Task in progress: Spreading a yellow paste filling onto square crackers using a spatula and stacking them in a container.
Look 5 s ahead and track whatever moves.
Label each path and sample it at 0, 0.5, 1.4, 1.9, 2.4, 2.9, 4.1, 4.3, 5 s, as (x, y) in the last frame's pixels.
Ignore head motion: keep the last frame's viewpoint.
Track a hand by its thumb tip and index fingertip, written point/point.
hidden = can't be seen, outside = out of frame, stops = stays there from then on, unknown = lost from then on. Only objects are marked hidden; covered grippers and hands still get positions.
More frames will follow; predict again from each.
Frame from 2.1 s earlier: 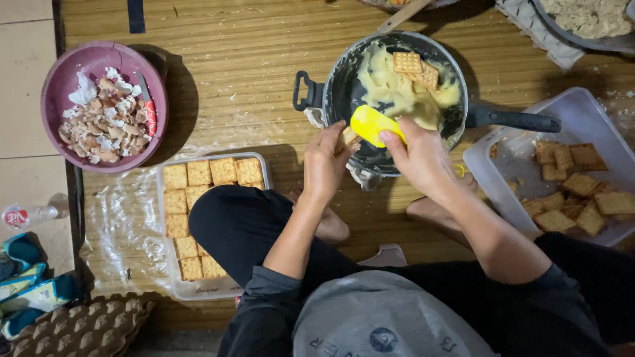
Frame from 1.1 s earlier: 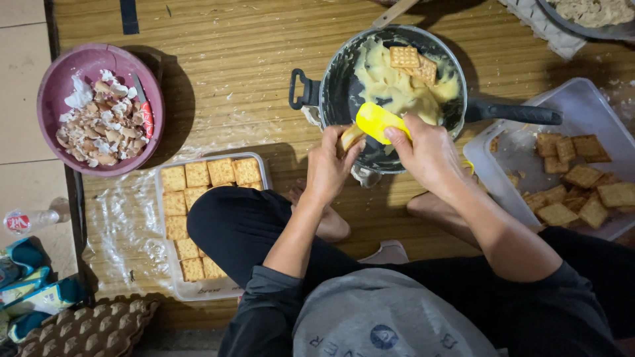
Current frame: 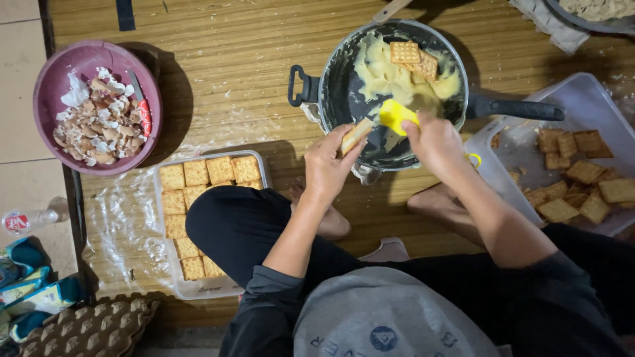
yellow spatula: (398, 117) (445, 151) (422, 125) (431, 124) (380, 127) (383, 129) (380, 132) (378, 131) (386, 128)
filled cracker sandwich: (355, 136) (345, 132) (342, 128) (348, 129) (349, 139) (352, 140) (350, 142) (349, 142) (356, 140)
left hand: (365, 144)/(355, 129) (356, 137)/(341, 123) (351, 135)/(339, 124) (362, 140)/(342, 124) (366, 143)/(353, 130) (368, 142)/(357, 130) (365, 141)/(356, 128) (363, 142)/(354, 131) (372, 149)/(355, 119)
right hand: (401, 129)/(415, 134) (451, 158)/(458, 174) (428, 129)/(440, 132) (433, 137)/(447, 139) (387, 134)/(401, 140) (391, 136)/(404, 141) (386, 140)/(399, 132) (387, 137)/(401, 138) (392, 140)/(403, 145)

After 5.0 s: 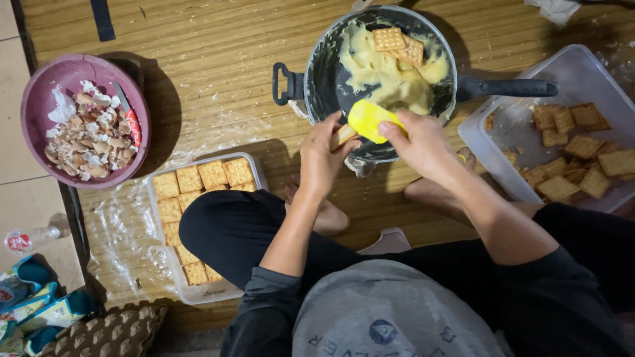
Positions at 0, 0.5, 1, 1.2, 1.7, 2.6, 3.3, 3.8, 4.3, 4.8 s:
yellow spatula: (373, 120) (369, 126) (373, 124) (391, 113) (425, 116) (415, 115) (388, 121) (379, 122) (441, 125) (443, 117)
left hand: (360, 142)/(340, 113) (358, 140)/(346, 125) (358, 140)/(349, 126) (362, 139)/(349, 126) (357, 138)/(344, 125) (364, 138)/(352, 124) (360, 140)/(347, 128) (359, 139)/(350, 127) (327, 131)/(331, 126) (336, 133)/(331, 120)
right hand: (379, 132)/(392, 136) (378, 131)/(390, 132) (383, 130)/(393, 130) (396, 124)/(408, 120) (430, 123)/(446, 126) (418, 120)/(433, 123) (394, 127)/(408, 129) (386, 130)/(401, 129) (448, 131)/(453, 137) (450, 119)/(464, 116)

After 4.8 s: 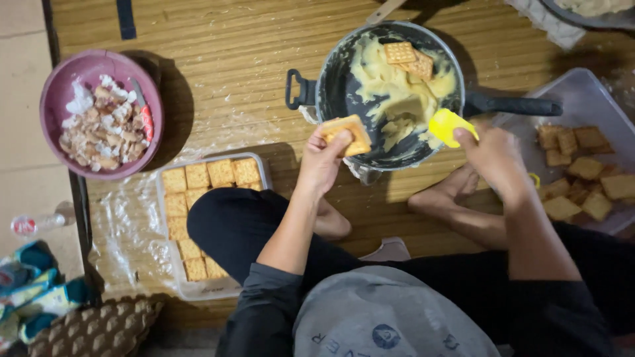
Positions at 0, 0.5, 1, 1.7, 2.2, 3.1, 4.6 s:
yellow spatula: (450, 128) (402, 131) (409, 137) (404, 148) (437, 131) (445, 88) (407, 100)
filled cracker sandwich: (345, 136) (298, 126) (102, 239) (234, 250) (235, 232) hidden hidden
square cracker: (399, 53) (399, 53) (399, 53) (399, 53) (399, 53) (420, 61) (344, 114)
left hand: (346, 136)/(342, 124) (284, 119)/(303, 115) (93, 248)/(89, 232) (223, 233)/(223, 251) (218, 223)/(210, 236) (403, 54)/(404, 47) (329, 118)/(334, 109)
right hand: (457, 130)/(471, 128) (411, 137)/(417, 151) (416, 140)/(425, 159) (409, 153)/(428, 165) (448, 138)/(454, 147) (465, 100)/(467, 100) (417, 111)/(421, 110)

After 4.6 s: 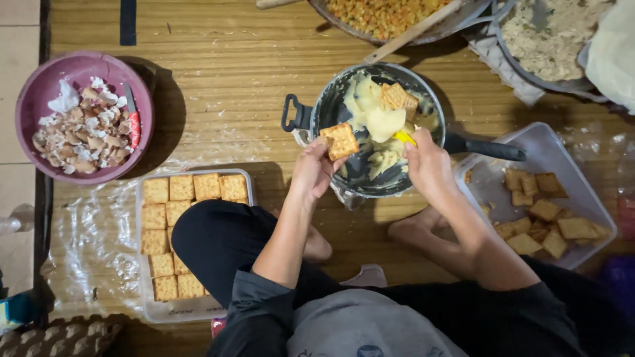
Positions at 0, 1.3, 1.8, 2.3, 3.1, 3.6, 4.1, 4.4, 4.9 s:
yellow spatula: (400, 135) (394, 150) (378, 153) (405, 156) (361, 158) (383, 167) (396, 140) (382, 151) (386, 141)
square cracker: (339, 141) (365, 150) (355, 160) (347, 145) (341, 143) (339, 137) (357, 162) (354, 159) (285, 125)
left hand: (325, 143)/(331, 135) (349, 149)/(357, 144) (344, 151)/(355, 147) (334, 141)/(345, 134) (332, 148)/(341, 141) (317, 145)/(321, 140) (345, 158)/(355, 153) (337, 153)/(349, 149) (269, 130)/(276, 117)
right hand: (408, 145)/(412, 145) (399, 157)/(402, 155) (403, 168)/(398, 163) (427, 180)/(427, 176) (380, 174)/(381, 162) (408, 185)/(404, 175) (416, 149)/(413, 149) (418, 162)/(412, 154) (397, 157)/(407, 155)

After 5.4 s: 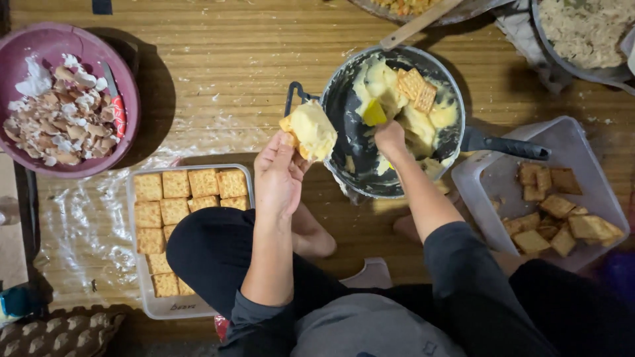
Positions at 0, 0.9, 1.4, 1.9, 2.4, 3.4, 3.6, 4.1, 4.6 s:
yellow spatula: (374, 113) (382, 148) (394, 153) (387, 168) stops
square cracker: (303, 134) (343, 151) (341, 156) (334, 146) (345, 152) (366, 171) (372, 163) (383, 175) (381, 180)
square cracker: (418, 89) (418, 89) (418, 89) (413, 90) (418, 94) (390, 169) (379, 164) (385, 180) (384, 185)
left hand: (287, 135)/(297, 123) (327, 155)/(336, 149) (323, 156)/(333, 148) (317, 153)/(321, 146) (329, 155)/(335, 151) (347, 159)/(369, 157) (385, 181)/(372, 158) (394, 211)/(373, 163) (389, 206)/(375, 176)
right hand: (378, 130)/(382, 130) (404, 150)/(400, 141) (414, 161)/(418, 159) (422, 112)/(428, 86) (435, 108)/(434, 83) (406, 181)/(413, 148) (396, 184)/(410, 161) (386, 197)/(398, 169) (381, 198)/(399, 171)

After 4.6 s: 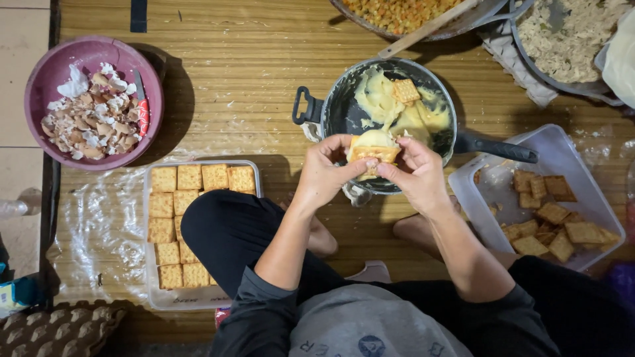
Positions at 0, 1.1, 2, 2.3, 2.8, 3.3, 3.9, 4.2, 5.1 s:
yellow spatula: (381, 155) (381, 155) (398, 136) (410, 131) (383, 148) (387, 147) (393, 146) (402, 142) (394, 147)
square cracker: (372, 148) (360, 141) (341, 131) (347, 138) (355, 151) (357, 152) (362, 153) (366, 150) (361, 151)
square cracker: (375, 156) (361, 149) (346, 137) (355, 144) (358, 155) (360, 155) (366, 156) (372, 153) (365, 155)
left hand: (378, 165)/(366, 142) (367, 150)/(358, 138) (361, 144)/(337, 135) (365, 149)/(348, 139) (365, 150)/(360, 139) (370, 154)/(364, 138) (372, 158)/(367, 140) stops
right hand: (373, 167)/(389, 144) (390, 141)/(392, 125) (410, 153)/(408, 152) (420, 145)/(425, 150) (396, 161)/(410, 162) (399, 158)/(413, 159) (407, 157)/(420, 158) (413, 154)/(426, 153) (404, 157)/(415, 159)

